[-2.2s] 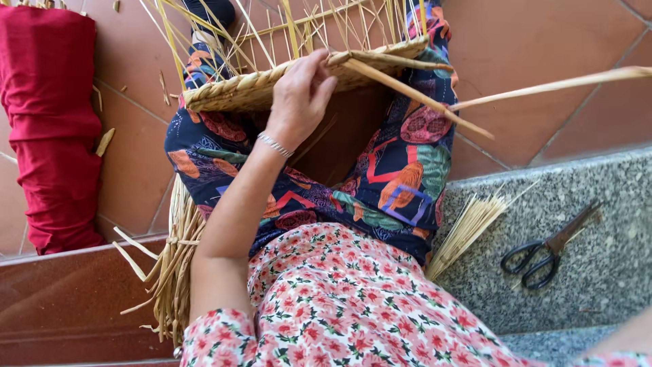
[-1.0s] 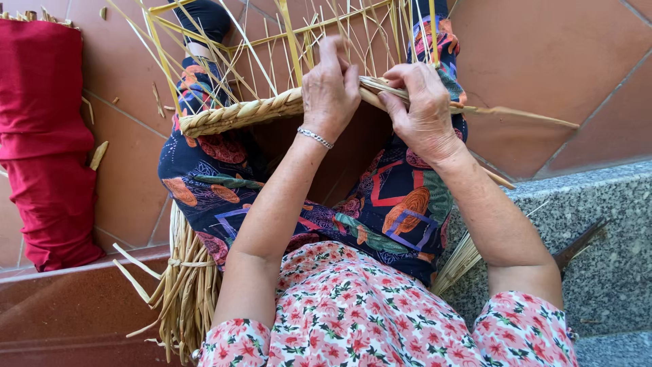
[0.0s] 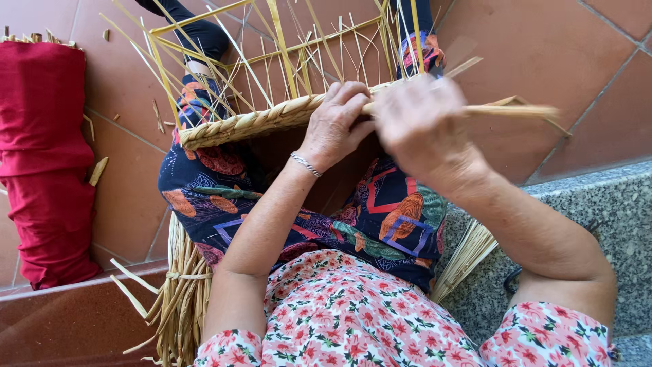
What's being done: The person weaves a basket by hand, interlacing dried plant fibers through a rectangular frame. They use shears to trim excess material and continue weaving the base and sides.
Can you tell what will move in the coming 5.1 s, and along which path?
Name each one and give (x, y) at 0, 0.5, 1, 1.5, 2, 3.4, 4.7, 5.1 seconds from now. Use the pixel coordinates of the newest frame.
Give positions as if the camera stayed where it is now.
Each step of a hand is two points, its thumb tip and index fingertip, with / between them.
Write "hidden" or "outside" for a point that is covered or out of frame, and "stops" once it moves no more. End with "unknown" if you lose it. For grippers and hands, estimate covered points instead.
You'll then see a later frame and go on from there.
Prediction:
woven basket with yellow rectangular frame: (295, 77) (298, 81) (293, 82) (287, 81) (292, 80) (279, 81) (276, 79) (270, 79)
left hand: (370, 119)/(370, 99) (360, 105)/(372, 83) (354, 102)/(352, 99) (353, 79)/(353, 61) (372, 119)/(381, 85) (370, 83)/(370, 73) (386, 106)/(382, 103) (381, 74)/(375, 72)
right hand: (383, 111)/(390, 96) (428, 83)/(448, 81) (363, 89)/(391, 86) (391, 129)/(407, 117) (410, 105)/(417, 90) (394, 134)/(403, 116) (383, 81)/(405, 72) (395, 90)/(409, 108)

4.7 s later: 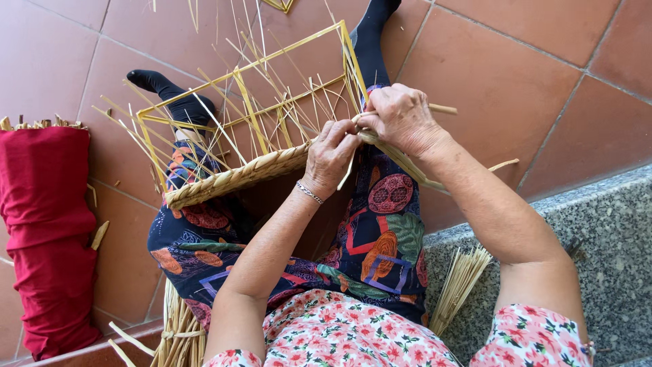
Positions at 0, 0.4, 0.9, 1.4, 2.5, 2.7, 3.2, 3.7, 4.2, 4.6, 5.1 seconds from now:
woven basket with yellow rectangular frame: (263, 127) (260, 128) (254, 119) (275, 140) (275, 129) (269, 126) (270, 124) (261, 125) (290, 100) (300, 109) (314, 116)
left hand: (360, 141)/(356, 139) (356, 115)/(350, 114) (353, 107)/(346, 89) (378, 131)/(372, 122) (370, 131)/(367, 125) (370, 121)/(370, 110) (370, 125)/(370, 113) (373, 105)/(367, 101) (320, 91)/(302, 96) (250, 169)/(253, 175) (269, 201)/(262, 183)
right hand: (356, 121)/(374, 112) (369, 127)/(384, 141) (384, 156)/(392, 137) (383, 111)/(380, 110) (397, 73)/(392, 87) (419, 78)/(403, 89) (415, 78)/(406, 91) (482, 83)/(454, 91) (525, 81)/(489, 73) (440, 138)/(407, 128) (473, 174)/(436, 196)

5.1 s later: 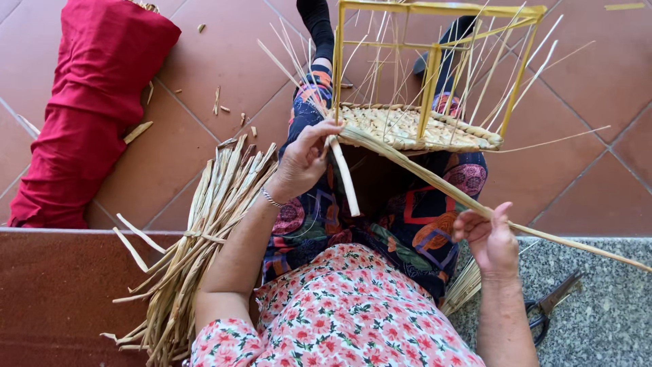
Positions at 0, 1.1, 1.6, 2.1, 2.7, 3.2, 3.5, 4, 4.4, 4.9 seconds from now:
woven basket with yellow rectangular frame: (423, 87) (436, 90) (439, 89) (434, 88) (422, 99) (408, 93) (421, 91) (421, 91) (428, 89) (430, 86)
long dried plant fiber strand: hidden hidden hidden hidden hidden (236, 181) (264, 160) (445, 175) (554, 174) (497, 173)
left hand: (329, 151)/(335, 130) (359, 135)/(353, 121) (371, 145)/(376, 128) (371, 134)/(362, 133) (322, 111)/(320, 81) (254, 163)/(250, 164) (256, 175)/(252, 169) (242, 212)/(231, 201) (327, 149)/(328, 131) (364, 150)/(359, 144)
right hand: (511, 205)/(466, 213) (370, 148)/(374, 140) (374, 137)/(378, 127) (374, 148)/(392, 159) (367, 154)/(364, 144) (371, 147)/(370, 137) (308, 181)/(304, 165) (539, 165)/(517, 150) (548, 172)/(552, 170) (384, 130)/(394, 130)

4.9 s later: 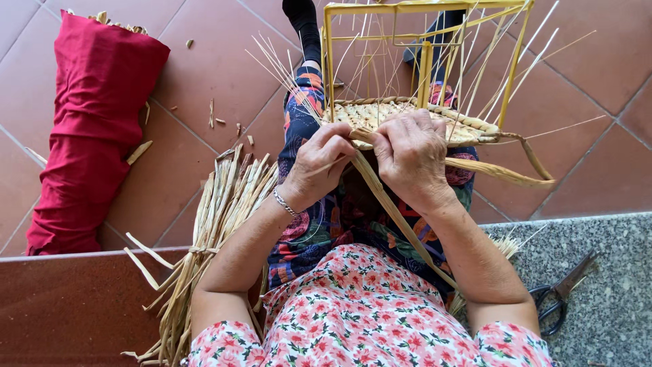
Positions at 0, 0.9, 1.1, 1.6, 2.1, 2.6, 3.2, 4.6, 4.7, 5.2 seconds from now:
woven basket with yellow rectangular frame: (418, 84) (414, 87) (413, 90) (412, 98) (410, 97) (415, 90) (415, 88) (416, 92) stops
long dried plant fiber strand: (489, 170) (436, 209) (400, 187) (409, 196) (422, 178) (465, 181) (453, 179) (437, 172) (437, 171) (414, 187)
left hand: (354, 155)/(348, 150) (358, 137)/(352, 133) (358, 138)/(359, 127) (360, 145)/(373, 104) (357, 140)/(368, 135) (365, 143)/(407, 105) (380, 134)/(377, 128) (377, 145)/(373, 136) (379, 145)/(376, 134) (375, 173)/(370, 150)
right hand: (372, 134)/(382, 133) (373, 169)/(376, 160) (390, 150)/(398, 139) (418, 129)/(428, 133) (439, 117)/(433, 123) (384, 139)/(398, 137) (402, 130)/(398, 129) (376, 199)/(392, 179) (381, 201)/(389, 183) (421, 130)/(433, 125)

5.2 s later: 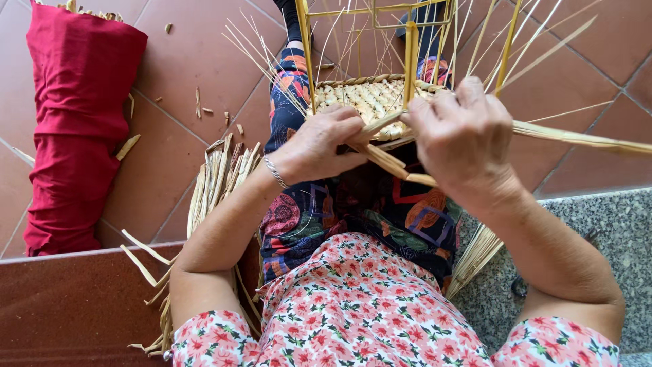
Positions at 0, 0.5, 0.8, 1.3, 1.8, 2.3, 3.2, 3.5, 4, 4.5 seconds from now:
long dried plant fiber strand: (402, 173) (401, 172) (381, 161) (382, 158) (489, 151) (495, 162) (498, 77) (516, 113) (492, 155) (477, 174)
left hand: (362, 160)/(355, 137) (355, 148)/(350, 143) (354, 126)/(340, 125) (359, 121)/(350, 103) (357, 113)/(351, 106) (377, 117)/(370, 117) (370, 145)/(372, 140) (377, 147)/(378, 128) (375, 148)/(369, 138) (385, 119)/(368, 111)
right hand: (405, 113)/(417, 107) (371, 126)/(392, 123) (369, 137)/(389, 144) (374, 166)/(388, 148) (397, 136)/(403, 124) (400, 141)/(407, 133) (383, 130)/(387, 122) (398, 131)/(404, 126) (390, 124)/(410, 129) (388, 162)/(404, 144)

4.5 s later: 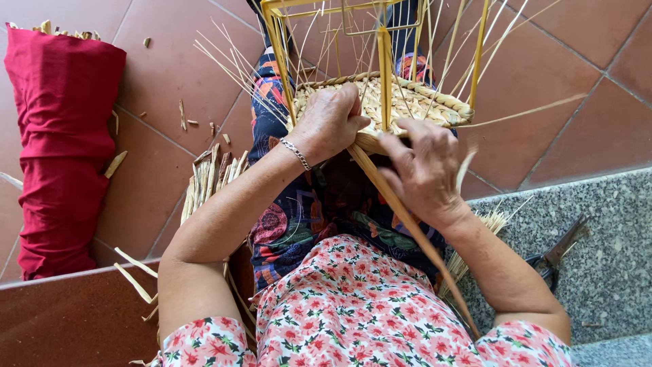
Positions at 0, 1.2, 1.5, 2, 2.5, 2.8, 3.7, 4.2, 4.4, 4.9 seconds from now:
woven basket with yellow rectangular frame: (379, 69) (372, 83) (371, 83) (372, 81) (359, 66) (359, 66) (355, 66) (347, 72) (345, 76) (344, 77)
long dried plant fiber strand: (458, 173) (420, 176) (422, 166) (391, 152) (378, 138) (376, 137) (444, 161) (503, 184) (498, 172) (474, 203)
left hand: (368, 121)/(350, 114) (360, 112)/(357, 105) (372, 137)/(369, 125) (360, 145)/(367, 125) (346, 128)/(355, 111) (349, 133)/(360, 115) (352, 128)/(355, 115) (372, 137)/(362, 126) (372, 138)/(368, 115) (371, 138)/(397, 108)
right hand: (370, 165)/(384, 146) (384, 111)/(372, 92) (384, 98)/(376, 80) (413, 129)/(406, 129) (404, 113)/(394, 117) (396, 142)/(391, 151) (504, 170)/(506, 167) (414, 183)/(428, 170) (401, 152)/(413, 128) (391, 130)/(398, 125)

